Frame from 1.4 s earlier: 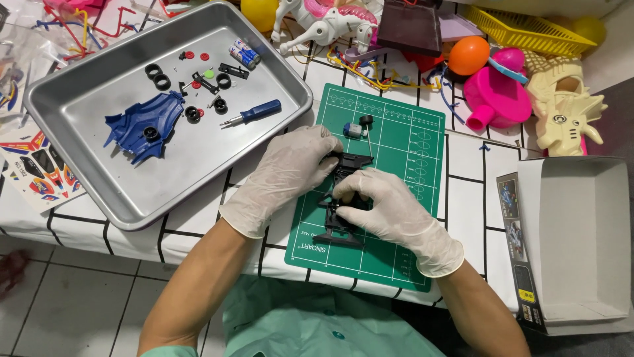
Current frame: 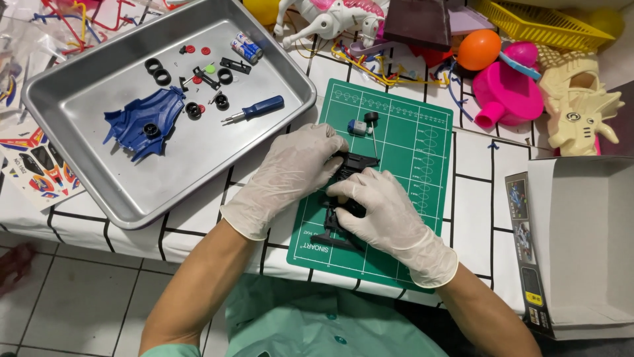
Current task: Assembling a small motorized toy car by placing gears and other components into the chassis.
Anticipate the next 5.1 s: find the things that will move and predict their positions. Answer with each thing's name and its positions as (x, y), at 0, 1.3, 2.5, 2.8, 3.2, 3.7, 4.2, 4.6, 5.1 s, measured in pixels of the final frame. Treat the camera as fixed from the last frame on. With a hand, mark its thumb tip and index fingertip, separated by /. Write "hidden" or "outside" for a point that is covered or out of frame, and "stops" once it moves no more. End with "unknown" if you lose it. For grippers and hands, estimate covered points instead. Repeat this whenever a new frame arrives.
tiny metal part: hidden hidden (381, 174) (376, 173) (375, 175) (372, 180) (354, 212) stops
left hand: (340, 163)/(340, 154) (341, 164)/(341, 154) (376, 182)/(389, 171) (373, 173)/(386, 166) (369, 175)/(381, 169) (367, 175)/(379, 170) (348, 161)/(352, 145) (346, 174)/(349, 149) (344, 177)/(347, 151)
right hand: (339, 209)/(328, 196) (389, 176)/(374, 162) (380, 183)/(379, 169) (380, 185)/(377, 172) (374, 185)/(372, 187) (372, 187)/(367, 191) (360, 215)/(359, 216) stops

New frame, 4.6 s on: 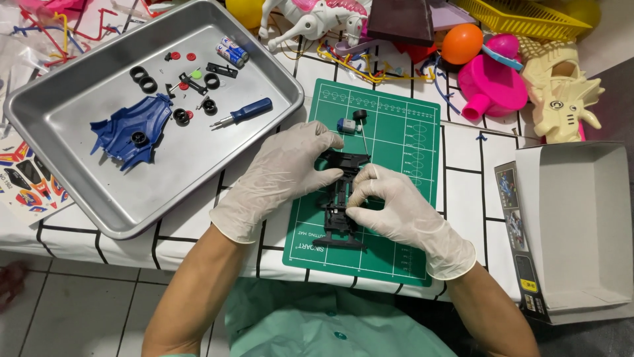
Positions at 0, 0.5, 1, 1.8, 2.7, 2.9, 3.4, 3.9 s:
right hand: (353, 211)/(351, 213) (352, 213)/(352, 215) (348, 215)/(347, 216) (357, 213)/(351, 215) (356, 214)/(358, 216) (354, 213)/(358, 215) (352, 214)/(363, 220) (354, 215)/(351, 213)

